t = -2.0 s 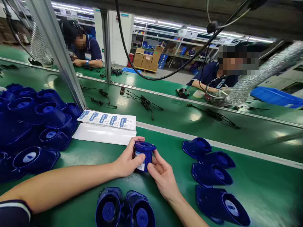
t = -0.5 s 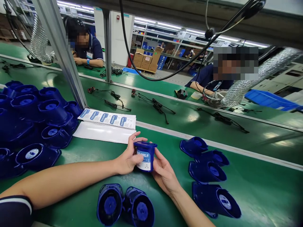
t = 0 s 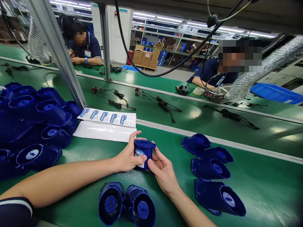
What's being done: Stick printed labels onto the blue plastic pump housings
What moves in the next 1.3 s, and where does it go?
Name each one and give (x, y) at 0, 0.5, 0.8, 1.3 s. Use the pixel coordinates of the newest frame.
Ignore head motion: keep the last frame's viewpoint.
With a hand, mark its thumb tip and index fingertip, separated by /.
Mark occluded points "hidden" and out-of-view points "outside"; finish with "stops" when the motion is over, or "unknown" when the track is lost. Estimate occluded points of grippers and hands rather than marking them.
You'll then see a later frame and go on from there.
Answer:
left hand: (149, 159)/(141, 133) (149, 168)/(142, 134) (146, 166)/(145, 138) (142, 165)/(153, 146)
right hand: (147, 159)/(149, 142) (158, 152)/(148, 146) (158, 150)/(148, 146) (154, 155)/(153, 142)

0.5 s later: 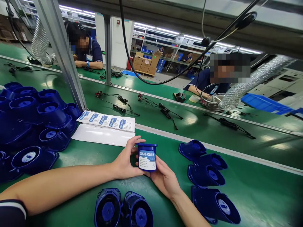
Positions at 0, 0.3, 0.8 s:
left hand: (147, 173)/(142, 139) (144, 171)/(145, 143) (141, 170)/(152, 152)
right hand: (156, 158)/(147, 151) (156, 156)/(146, 151) (153, 160)/(151, 147)

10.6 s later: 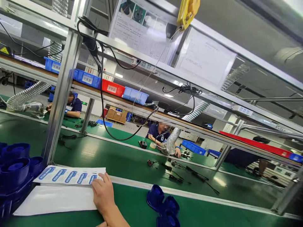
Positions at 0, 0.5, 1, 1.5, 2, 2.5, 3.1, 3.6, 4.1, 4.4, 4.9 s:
strip of printed labels: (70, 176) (88, 164) (81, 206) (111, 210) (89, 223) (91, 221) (93, 221) (93, 221) (94, 219) (104, 216) (104, 216)
right hand: (93, 186)/(88, 185) (111, 181)/(106, 183) outside (130, 214)/(125, 213) outside outside (126, 226)/outside (120, 226)/outside (119, 223)/outside (127, 222)/outside (128, 222)/outside

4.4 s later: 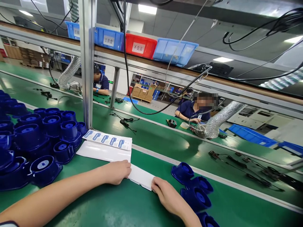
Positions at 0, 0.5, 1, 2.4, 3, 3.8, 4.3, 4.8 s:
strip of printed labels: (133, 173) (133, 173) (130, 172) (129, 177) (132, 178) (137, 173) (131, 170) (124, 165)
blue and white printed label: hidden hidden hidden hidden hidden hidden (155, 175) (177, 162)
left hand: (125, 176)/(125, 177) (123, 176)/(127, 175) (116, 174)/(120, 174) (121, 177)/(120, 180) (115, 176)/(119, 176) (121, 165)/(119, 167) (117, 161)/(114, 159) (114, 152)/(110, 152)
right hand: (152, 183)/(156, 192) (153, 183)/(157, 192) (153, 184)/(155, 192) (152, 185)/(153, 193) (155, 186)/(157, 193) (163, 180)/(163, 184) (162, 172)/(156, 167) (183, 168)/(179, 163)

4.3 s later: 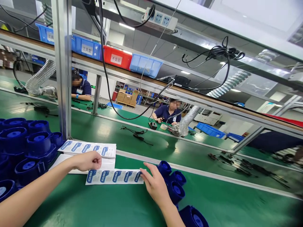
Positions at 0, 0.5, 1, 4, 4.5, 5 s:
blue plastic pump housing: (178, 178) (178, 178) (178, 178) hidden hidden (118, 197)
strip of printed labels: (115, 177) (107, 173) (96, 167) hidden hidden (102, 165)
blue and white printed label: (139, 177) (158, 161) (163, 155) hidden hidden (142, 157)
left hand: (99, 170)/(97, 169) (96, 161)/(92, 162) (85, 149)/(84, 151) unknown
right hand: (145, 173)/(139, 170) (162, 166)/(159, 162) (162, 167)/(163, 155) unknown

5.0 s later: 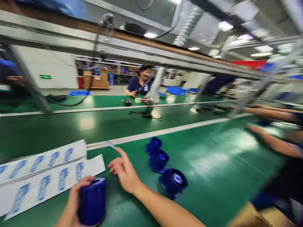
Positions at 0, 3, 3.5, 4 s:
blue and white printed label: (111, 145) hidden hidden (103, 154)

